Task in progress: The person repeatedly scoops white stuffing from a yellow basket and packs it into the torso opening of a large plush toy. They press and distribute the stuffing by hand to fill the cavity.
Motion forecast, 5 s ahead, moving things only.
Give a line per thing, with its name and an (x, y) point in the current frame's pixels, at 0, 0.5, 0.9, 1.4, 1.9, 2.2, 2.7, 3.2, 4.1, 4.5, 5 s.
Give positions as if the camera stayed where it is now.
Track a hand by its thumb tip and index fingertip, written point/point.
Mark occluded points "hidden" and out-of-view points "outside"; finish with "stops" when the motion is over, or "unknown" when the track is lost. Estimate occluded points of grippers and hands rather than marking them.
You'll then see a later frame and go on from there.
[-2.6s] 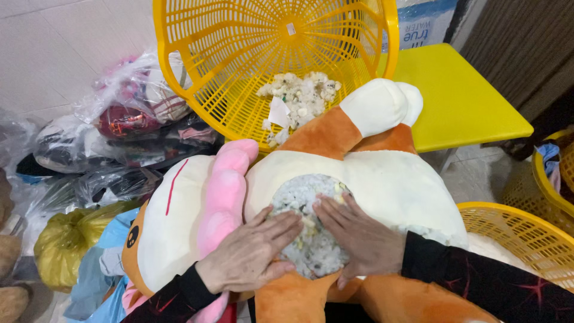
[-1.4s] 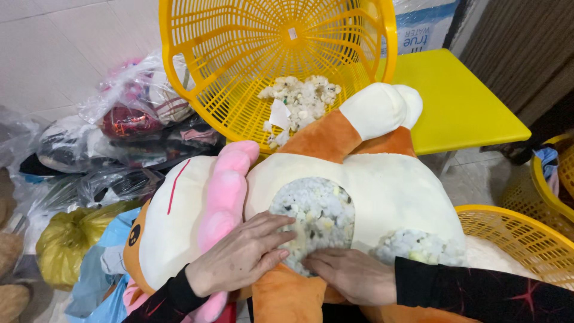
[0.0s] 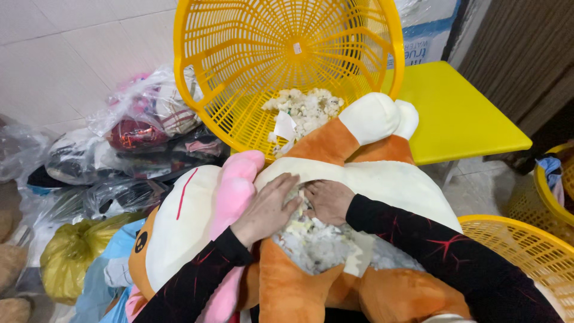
left hand: (296, 199)/(293, 179) (296, 249)/(293, 218) (291, 229)/(296, 216) (291, 199)/(277, 160) (283, 204)/(283, 178) (292, 240)/(304, 215) (304, 246)/(287, 234) (291, 246)/(281, 240) (336, 312)/(305, 292) (330, 301)/(316, 280) (276, 119)/(275, 121)
right hand: (303, 217)/(309, 191) (332, 258)/(328, 236) (334, 254)/(324, 230) (308, 200)/(304, 160) (328, 191)/(311, 173) (334, 283)/(315, 244) (330, 302)/(319, 250) (341, 294)/(319, 251) (357, 291)/(340, 277) (330, 268)/(310, 234) (309, 105)/(311, 105)

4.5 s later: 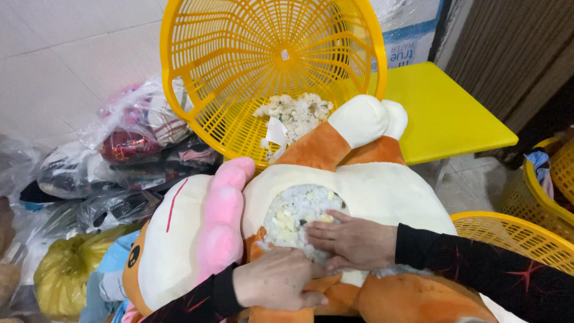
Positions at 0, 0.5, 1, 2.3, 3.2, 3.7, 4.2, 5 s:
large orange and white plush toy with pink mane: (296, 230) (300, 231) (300, 231) (300, 231) (300, 231) (294, 240) stops
handful of white stuffing: hidden hidden (295, 132) (287, 116) (292, 100) (316, 202) hidden hidden
left hand: (324, 306)/(310, 285) (268, 120)/(267, 122) (279, 137)/(284, 125) (287, 114)/(283, 112) (294, 105)/(284, 97) (302, 225)/(305, 196) (312, 250)/(306, 227) (296, 238)/(285, 240)
right hand: (325, 271)/(304, 237) (300, 105)/(302, 105) (297, 134)/(303, 111) (294, 113)/(294, 111) (303, 99)/(301, 97) (351, 245)/(332, 203) (357, 244)/(333, 228) (352, 251)/(341, 246)

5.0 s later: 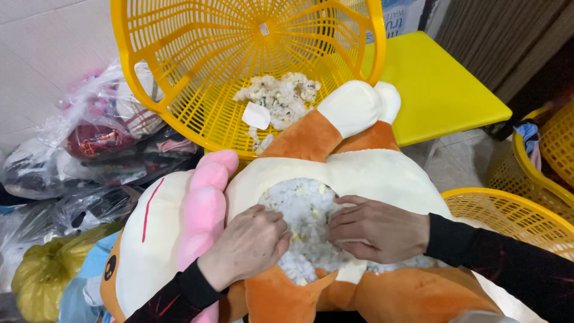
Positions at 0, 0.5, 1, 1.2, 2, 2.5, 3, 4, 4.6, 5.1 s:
large orange and white plush toy with pink mane: (289, 229) (291, 225) (291, 227) (289, 226) (292, 220) (290, 226) (291, 223) (294, 218) (300, 218) (301, 217)
left hand: (288, 240)/(276, 241) (290, 245)/(298, 224) (288, 227)/(289, 216) (284, 186)/(268, 146) (269, 227)/(282, 200) (271, 235)/(247, 234) (222, 269)/(258, 235) (267, 236)/(263, 224) (316, 311)/(328, 299) (313, 283)/(237, 264)
right hand: (348, 251)/(337, 245) (362, 285)/(348, 272) (307, 236)/(285, 197) (306, 227)/(290, 190) (313, 235)/(295, 210) (307, 238)/(318, 221) (341, 270)/(300, 243) (338, 213)/(324, 198) (314, 239)/(295, 225) (253, 250)/(239, 247)

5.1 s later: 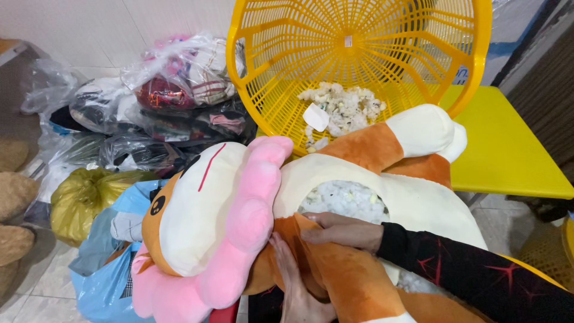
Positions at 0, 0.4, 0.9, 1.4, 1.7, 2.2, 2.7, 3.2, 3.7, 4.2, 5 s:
large orange and white plush toy with pink mane: (327, 226) (327, 228) (326, 231) (326, 230) (321, 229) (320, 230) (318, 229) (316, 229) (318, 228) (324, 223) (324, 223)
left hand: (347, 288)/(280, 244) (338, 285)/(292, 244) (308, 287)/(278, 228) (336, 278)/(285, 219) (312, 246)/(307, 211) (338, 279)/(301, 272) (324, 234)/(329, 218) (317, 231)/(319, 225) (322, 248)/(305, 253) (329, 225)/(320, 210) (301, 115)/(299, 115)
right hand: (305, 235)/(284, 229) (313, 248)/(330, 253) (320, 197)/(308, 199) (320, 255)/(321, 260) (350, 226)/(337, 205) (353, 231)/(338, 203) (365, 235)/(342, 207) (362, 255)/(338, 222) (355, 275)/(369, 270) (375, 167)/(381, 161) (353, 118)/(365, 114)

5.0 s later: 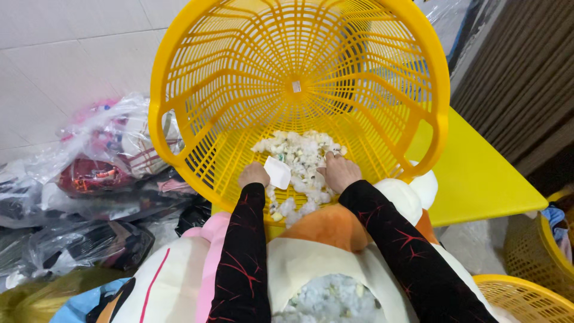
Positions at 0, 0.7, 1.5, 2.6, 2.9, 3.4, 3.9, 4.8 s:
large orange and white plush toy with pink mane: (316, 292) (316, 292) (316, 292) (302, 310) (298, 311) (297, 305) (296, 306) (301, 285)
handful of white stuffing: (307, 190) (305, 196) (306, 153) outside outside outside hidden hidden
small white paper scrap: (277, 172) (268, 155) stops
left hand: (261, 171)/(259, 171) (289, 209)/(279, 194) (309, 157)/(307, 149) outside outside outside outside (273, 272)/(273, 258)
right hand: (318, 169)/(331, 161) (328, 204)/(323, 185) (330, 140)/(321, 138) outside outside outside outside (334, 318)/(314, 289)

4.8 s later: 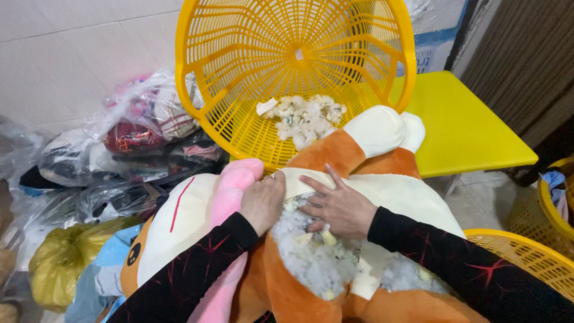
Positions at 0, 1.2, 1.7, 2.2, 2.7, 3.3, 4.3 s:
large orange and white plush toy with pink mane: (303, 235) (304, 246) (307, 246) (306, 241) (308, 243) (307, 239) (300, 241)
left hand: (275, 194)/(276, 183) (300, 211)/(290, 172) (308, 218)/(302, 171) (299, 221)/(327, 211) (307, 248)/(302, 250) (303, 264)/(323, 248) (317, 319)/(286, 306)
right hand: (321, 225)/(307, 207) (301, 200)/(298, 172) (327, 214)/(321, 178) (346, 255)/(328, 222) (350, 257)/(355, 247) (363, 288)/(342, 261) (355, 305)/(351, 294)

